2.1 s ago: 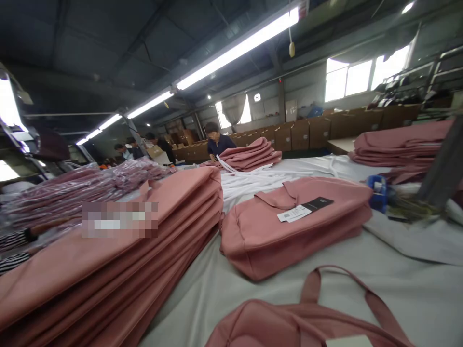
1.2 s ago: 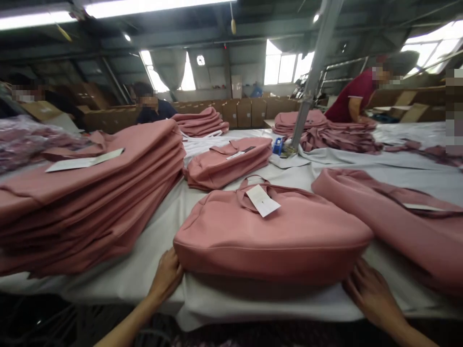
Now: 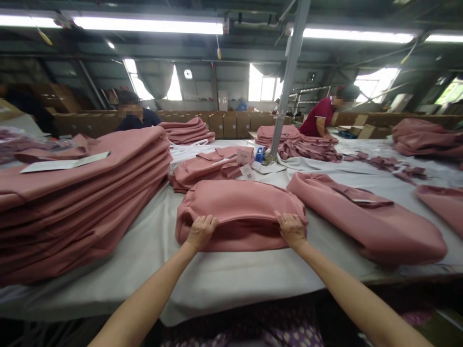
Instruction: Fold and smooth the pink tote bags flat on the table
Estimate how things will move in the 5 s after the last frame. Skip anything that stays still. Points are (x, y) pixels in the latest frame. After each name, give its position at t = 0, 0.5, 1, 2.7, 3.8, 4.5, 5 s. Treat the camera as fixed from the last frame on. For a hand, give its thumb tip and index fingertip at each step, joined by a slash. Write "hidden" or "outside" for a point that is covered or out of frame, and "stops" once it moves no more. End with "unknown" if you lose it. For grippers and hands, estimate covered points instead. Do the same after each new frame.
pink tote bag: (242, 214) (247, 216) (245, 215) (235, 213) (262, 213) (266, 211) (267, 215)
left hand: (211, 222)/(212, 225) (183, 220)/(183, 224) (250, 223)/(260, 206) (260, 247)/(269, 235) (205, 237)/(211, 209) (190, 228)/(187, 213) (193, 227)/(185, 219)
right hand: (282, 223)/(275, 214) (295, 219)/(285, 218) (257, 263)/(245, 250) (291, 184)/(289, 167) (265, 226)/(261, 219) (266, 225)/(261, 215) (246, 232)/(239, 218)

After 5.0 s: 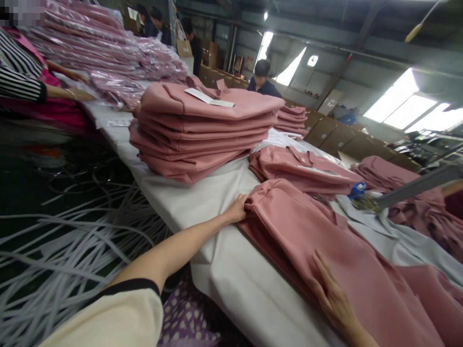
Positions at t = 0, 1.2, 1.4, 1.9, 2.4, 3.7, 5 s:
pink tote bag: (329, 270) (326, 255) (325, 254) (319, 252) (322, 247) (318, 245) (310, 238)
left hand: (253, 216)/(251, 204) (280, 227)/(281, 212) (275, 217)/(276, 209) (255, 201)/(248, 204) unknown
right hand: (310, 278)/(311, 255) (272, 243)/(270, 230) (264, 255)/(271, 228) (266, 252)/(272, 228) (267, 252)/(272, 229) (266, 253)/(272, 229) (255, 223)/(256, 222)

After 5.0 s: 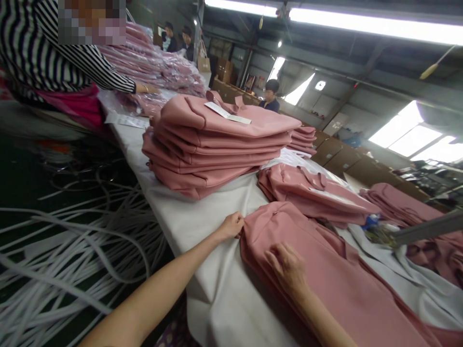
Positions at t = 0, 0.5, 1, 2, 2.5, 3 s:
pink tote bag: (333, 286) (323, 279) (356, 306) (308, 278) (325, 294) (335, 335)
left hand: (247, 219)/(245, 223) (244, 236)/(246, 227) (278, 240)/(280, 224) (269, 249)/(272, 232) (275, 239)/(267, 218) (268, 260)/(266, 238)
right hand: (266, 257)/(266, 254) (257, 262)/(262, 235) (252, 262)/(253, 237) outside unknown

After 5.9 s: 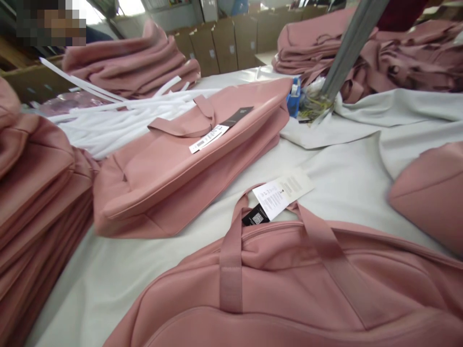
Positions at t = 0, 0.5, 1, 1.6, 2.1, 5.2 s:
pink tote bag: (289, 313) outside outside outside outside outside

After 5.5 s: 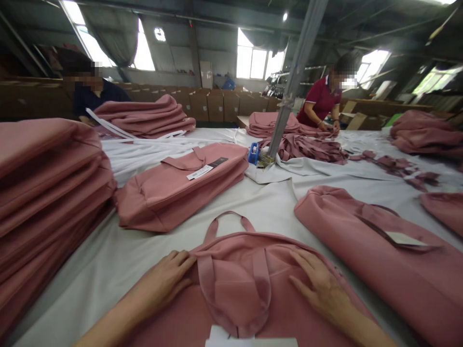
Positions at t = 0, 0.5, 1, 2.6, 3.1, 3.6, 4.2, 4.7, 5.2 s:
pink tote bag: (242, 304) (239, 292) (252, 298) (290, 301) (289, 299) (263, 288) (236, 306) (236, 302) (234, 302)
left hand: (189, 274)/(197, 267) (193, 280)/(182, 282) unknown
right hand: (296, 279)/(290, 256) (277, 265)/(272, 266) (302, 307)/(293, 309) (324, 286)/(324, 278) (329, 280)/(340, 288) (304, 273)/(307, 278) (309, 261)/(299, 261) unknown

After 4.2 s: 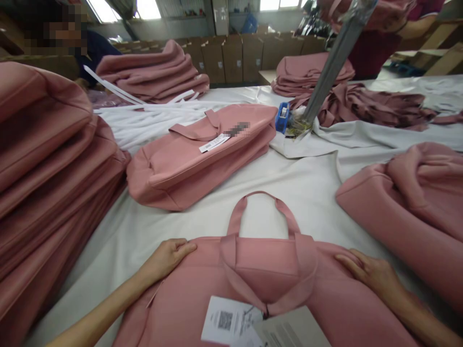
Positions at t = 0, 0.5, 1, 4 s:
pink tote bag: (257, 299) (257, 296) (255, 296) (262, 272)
left hand: (195, 243)/(183, 257) (188, 234)/(178, 247) (182, 245)/(174, 258) (250, 264)/(244, 245)

